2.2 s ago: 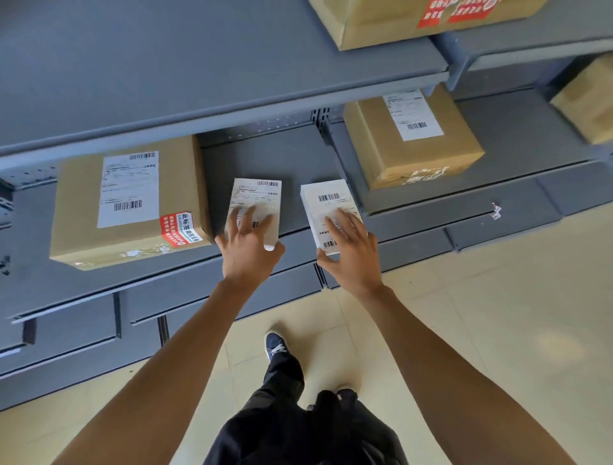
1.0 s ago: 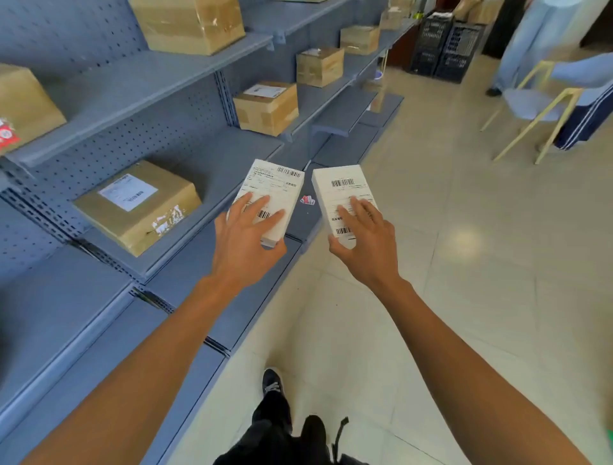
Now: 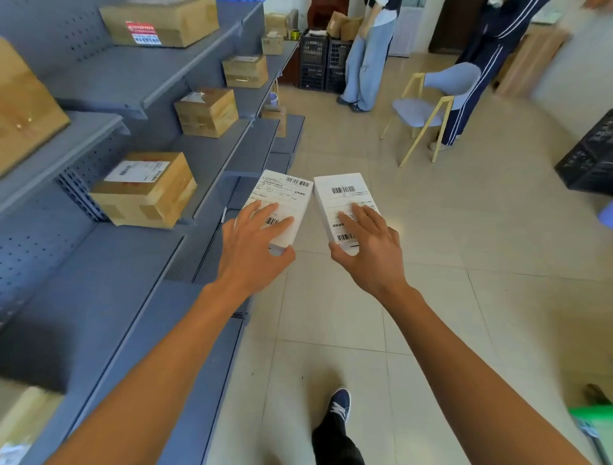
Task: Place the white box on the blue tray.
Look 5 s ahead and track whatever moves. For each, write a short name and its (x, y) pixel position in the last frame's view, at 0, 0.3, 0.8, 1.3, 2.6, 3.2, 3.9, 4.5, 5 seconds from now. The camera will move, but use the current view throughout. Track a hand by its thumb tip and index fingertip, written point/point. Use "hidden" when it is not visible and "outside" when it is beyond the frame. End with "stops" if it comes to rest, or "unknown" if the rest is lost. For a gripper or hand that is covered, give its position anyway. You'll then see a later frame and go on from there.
small white box with shipping label: (279, 207) (309, 168) (317, 115) (305, 72) (331, 32) (324, 14) outside outside outside
small white box with shipping label: (347, 209) (377, 167) (377, 108) (355, 62) (369, 23) (359, 3) outside outside outside
left hand: (290, 249)/(288, 221) (322, 195)/(320, 177) (332, 130)/(329, 117) (314, 81)/(313, 72) (343, 33)/(340, 28) (336, 13)/(333, 10) outside outside outside
right hand: (333, 244)/(343, 217) (363, 193)/(372, 173) (368, 130)/(373, 114) (346, 79)/(352, 68) (364, 33)/(366, 26) (355, 10)/(356, 9) outside outside outside

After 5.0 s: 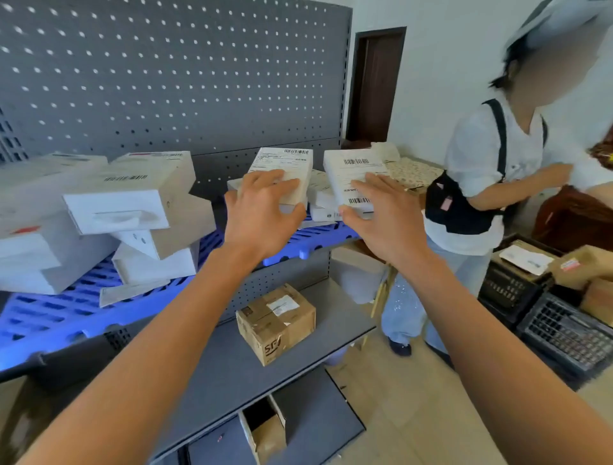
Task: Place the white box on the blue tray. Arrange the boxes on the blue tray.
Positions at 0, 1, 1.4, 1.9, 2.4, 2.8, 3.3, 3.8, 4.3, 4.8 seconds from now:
small white box with shipping label: (280, 176) (266, 178) (269, 179) (266, 178) (266, 178) (266, 178) hidden hidden hidden hidden
small white box with shipping label: (358, 178) (333, 172) (340, 175) (329, 182) (329, 182) hidden hidden hidden hidden hidden
left hand: (299, 203)/(295, 180) (297, 185)/(282, 166) (295, 197)/(285, 180) (152, 310)/(152, 276) outside unknown
right hand: (344, 207)/(355, 183) (324, 182)/(327, 165) (328, 195)/(325, 177) (213, 291)/(209, 260) outside outside outside outside outside outside

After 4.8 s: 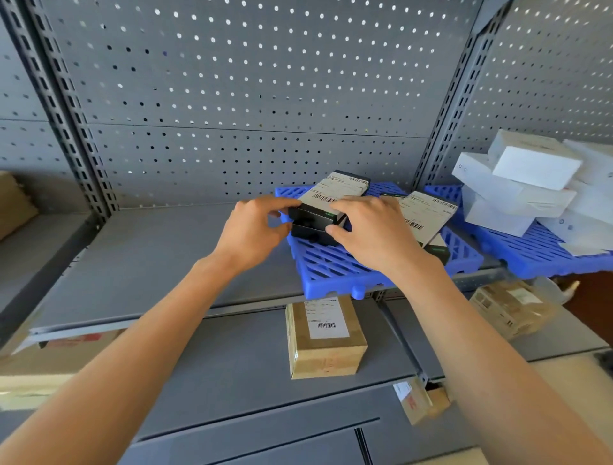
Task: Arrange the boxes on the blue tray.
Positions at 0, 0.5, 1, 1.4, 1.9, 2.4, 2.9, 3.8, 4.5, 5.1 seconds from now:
flat black box with white label: (329, 197) (327, 195) (327, 195) (325, 196) (316, 201) (320, 201) (327, 202) stops
flat black box with white label: (316, 231) (321, 232) (326, 234) (326, 235) (324, 240) (331, 242) (335, 243) (342, 244) stops
left hand: (286, 226)/(297, 200) (300, 227)/(302, 188) (300, 229)/(307, 203) (302, 231)/(305, 204) (299, 240)/(299, 209) (307, 235)/(306, 208) (374, 232)/(372, 218) (412, 248)/(410, 204) (412, 251)/(409, 218) (411, 245)/(413, 213)
right hand: (329, 223)/(335, 215) (342, 222)/(334, 201) (349, 224)/(337, 201) (352, 231)/(330, 213) (346, 235)/(325, 201) (355, 229)/(339, 206) (405, 245)/(393, 215) (439, 256)/(441, 212) (451, 253)/(446, 215) (450, 247)/(447, 212)

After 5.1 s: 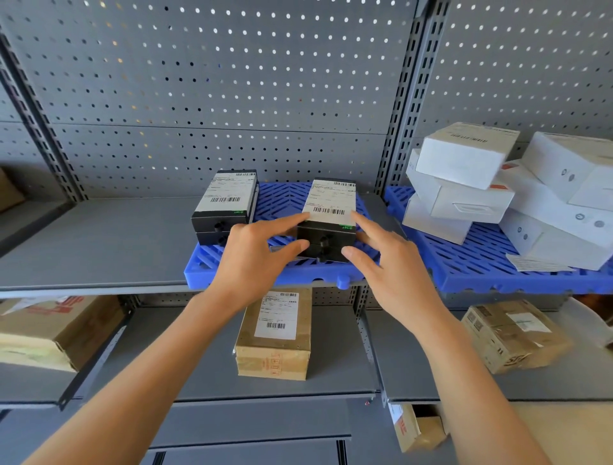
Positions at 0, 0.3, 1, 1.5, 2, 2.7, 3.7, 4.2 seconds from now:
flat black box with white label: (216, 236) (216, 236) (216, 236) (216, 236) (233, 222) (237, 230) (225, 230) (225, 230)
flat black box with white label: (329, 208) (322, 193) (311, 194) stops
flat black box with white label: (326, 249) (321, 227) (313, 231) (313, 231) (304, 227) stops
left hand: (302, 243)/(304, 209) (301, 215)/(299, 186) (292, 226)/(296, 198) (298, 223)/(293, 195) (245, 217)/(241, 197) (243, 234)/(241, 207) (253, 264)/(259, 261) (318, 255)/(326, 232)
right hand: (346, 247)/(353, 210) (342, 222)/(344, 188) (336, 223)/(334, 192) (336, 224)/(337, 184) (297, 221)/(284, 197) (294, 235)/(290, 204) (293, 271)/(300, 254) (375, 268)/(386, 236)

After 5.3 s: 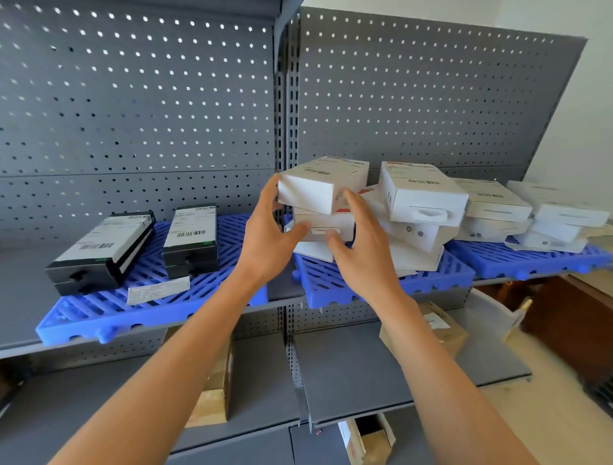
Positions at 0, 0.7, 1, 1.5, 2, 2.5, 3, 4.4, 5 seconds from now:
left hand: (307, 222)/(278, 174) (301, 220)/(287, 187) (300, 221)/(292, 188) (303, 221)/(291, 189) (298, 216)/(291, 182) (295, 221)/(296, 184) (297, 233)/(287, 191) (297, 241)/(291, 193) (304, 234)/(299, 191)
right hand: (332, 229)/(347, 188) (342, 208)/(347, 183) (353, 207)/(351, 185) (355, 208)/(351, 187) (348, 207)/(348, 184) (326, 223)/(341, 193) (329, 230)/(340, 200) (343, 261)/(339, 207) (347, 254)/(345, 201)

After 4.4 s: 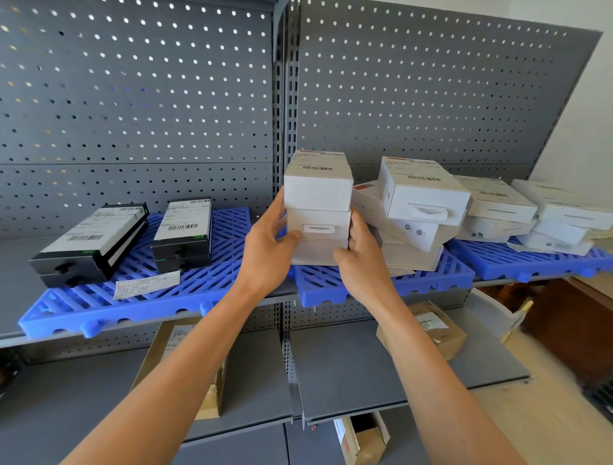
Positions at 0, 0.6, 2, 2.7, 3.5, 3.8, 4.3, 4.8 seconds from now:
large white carton with handle: (422, 190) (422, 190) (422, 190) (422, 190) (422, 190) (425, 190) (440, 187) (436, 188)
large white carton with handle: (410, 226) (410, 226) (410, 226) (410, 226) (410, 226) (419, 226) (425, 227) (424, 230)
left hand: (292, 237)/(286, 188) (298, 230)/(295, 186) (312, 247)/(299, 197) (314, 277)/(316, 245) (406, 248)/(382, 197) (410, 246)/(395, 202) (441, 231)/(430, 192) (416, 232)/(408, 189)
right hand: (338, 259)/(335, 203) (342, 252)/(342, 197) (347, 255)/(350, 201) (381, 295)/(400, 244) (463, 229)/(485, 199) (457, 218)/(464, 194) (472, 208)/(453, 194) (480, 209)/(459, 196)

